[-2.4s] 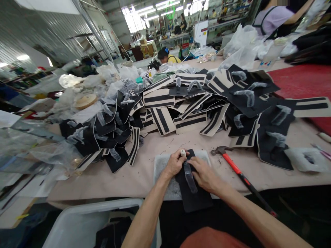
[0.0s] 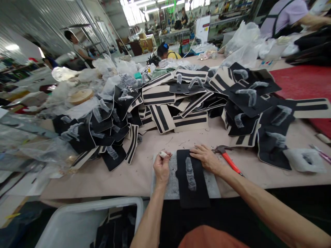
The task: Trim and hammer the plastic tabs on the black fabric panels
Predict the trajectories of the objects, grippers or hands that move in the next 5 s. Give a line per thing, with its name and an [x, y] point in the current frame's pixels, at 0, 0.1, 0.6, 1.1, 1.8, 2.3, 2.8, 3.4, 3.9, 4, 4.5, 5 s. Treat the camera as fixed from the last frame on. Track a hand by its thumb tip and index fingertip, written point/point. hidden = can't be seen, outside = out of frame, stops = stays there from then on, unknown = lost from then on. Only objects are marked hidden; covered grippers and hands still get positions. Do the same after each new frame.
claw hammer with red and black handle: [235, 168] [235, 168] [235, 168] [235, 168] [235, 168] [236, 169] [220, 145] [208, 151] hidden hidden hidden [239, 168]
small punch tool with white grip: [164, 155] [169, 152] [170, 153] [176, 147] [180, 148] [183, 148] [185, 150] [185, 153] [185, 153] [188, 153] [187, 153] [179, 153]
left hand: [168, 154]/[167, 153] [172, 153]/[171, 152] [173, 152]/[174, 153] [180, 147]/[180, 146] [184, 149]/[184, 148] [186, 151]/[187, 150] [187, 153]/[188, 152] [186, 154]/[188, 153] [188, 156]/[190, 154] [190, 157]/[191, 153] [190, 157]/[191, 152] [188, 154]/[185, 155]
right hand: [201, 160]/[189, 156] [201, 158]/[187, 152] [184, 170]/[184, 160] [186, 171]/[186, 160] [185, 171]/[186, 160] [233, 169]/[235, 168] [215, 150]/[217, 157] [204, 152]/[210, 157] unknown

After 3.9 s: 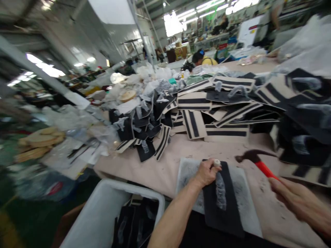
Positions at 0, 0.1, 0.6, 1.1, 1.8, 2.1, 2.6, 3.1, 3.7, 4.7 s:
claw hammer with red and black handle: hidden hidden hidden [293, 204] [293, 204] [293, 204] [293, 204] [293, 204] [293, 204] [267, 160]
small punch tool with white grip: [217, 164] [220, 165] [218, 165] [211, 163] [190, 153] [201, 155] [206, 156] [207, 156] [213, 159] [216, 160]
black fabric panel with wrapped handle: [221, 196] [221, 196] [220, 196] [220, 194] [221, 186] [219, 190] [220, 190] stops
left hand: [219, 168]/[222, 167] [221, 170]/[223, 166] [221, 170]/[222, 165] [222, 166]/[218, 166] [196, 153]/[192, 152] [208, 156]/[205, 154] [212, 157]/[209, 155] [213, 158]/[210, 156] [217, 163]/[217, 161] [219, 165]/[220, 163]

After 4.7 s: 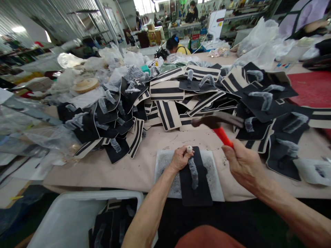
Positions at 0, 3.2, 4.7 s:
claw hammer with red and black handle: [228, 143] [236, 169] [236, 169]
small punch tool with white grip: [189, 149] [172, 151] [192, 145]
black fabric panel with wrapped handle: [284, 154] hidden [201, 176]
left hand: [192, 153]/[193, 152] [177, 152]/[175, 152] [196, 147]/[195, 146]

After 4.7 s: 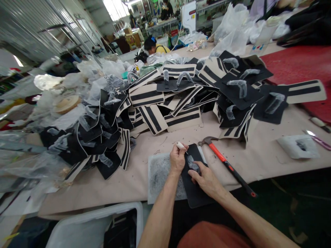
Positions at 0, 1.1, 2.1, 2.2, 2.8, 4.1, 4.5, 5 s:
claw hammer with red and black handle: [227, 163] [217, 149] [223, 156] [229, 164] stops
small punch tool with white grip: [180, 146] [187, 151] [185, 150] [185, 150] [184, 151] [164, 149] [180, 146] [179, 147]
left hand: [185, 147]/[185, 146] [189, 153]/[190, 151] [188, 154]/[190, 145] [188, 154]/[190, 147] [192, 147]/[187, 152] [167, 147]/[165, 145] [183, 146]/[181, 143] [182, 147]/[182, 146]
right hand: [191, 170]/[190, 165] [218, 156]/[225, 160] [221, 158]/[219, 155] [208, 162]/[200, 155] [191, 165]/[182, 162] [191, 169]/[194, 157] [188, 171]/[192, 160] [188, 171]/[193, 159]

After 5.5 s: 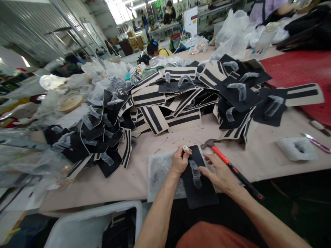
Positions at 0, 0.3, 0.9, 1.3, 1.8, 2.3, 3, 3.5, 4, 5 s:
claw hammer with red and black handle: [229, 164] [226, 164] [217, 153] [219, 152] [224, 152] [230, 164] stops
small punch tool with white grip: [186, 149] [183, 148] [188, 150] [187, 152] [187, 150] [186, 151] [141, 164] [151, 163] [152, 163] [166, 152]
black fabric panel with wrapped handle: [198, 177] [198, 177] [198, 177] [198, 177] [198, 177] [196, 179] [176, 143] hidden hidden hidden
black fabric panel with wrapped handle: hidden hidden hidden hidden hidden hidden [256, 127] [256, 127] [253, 119] hidden
left hand: [190, 151]/[190, 149] [187, 148]/[187, 148] [190, 153]/[192, 151] [190, 152]/[192, 152] [190, 153]/[192, 151] [188, 155]/[191, 151] [148, 158]/[149, 160] [155, 160]/[157, 163] [156, 160]/[157, 162] [170, 153]/[170, 152]
right hand: [201, 167]/[203, 155] [226, 165]/[227, 166] [215, 154]/[223, 159] [213, 154]/[222, 159] [222, 154]/[228, 163] [195, 165]/[186, 159] [191, 136]/[185, 135] [212, 134]/[211, 126] [254, 126]/[251, 131] unknown

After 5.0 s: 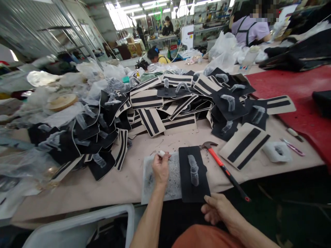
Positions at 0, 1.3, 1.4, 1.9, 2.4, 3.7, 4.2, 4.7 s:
claw hammer with red and black handle: [223, 167] [223, 167] [223, 167] [223, 167] [222, 168] [215, 155] [215, 160] [215, 160]
small punch tool with white grip: [162, 154] [178, 149] [178, 148] [183, 151] [184, 151] stops
left hand: [167, 154]/[166, 154] [181, 149]/[180, 148] [181, 149]/[180, 148] [185, 152]/[185, 151] [186, 154]/[187, 152] [187, 154]/[188, 150] [186, 155]/[188, 152] [190, 154]/[186, 154]

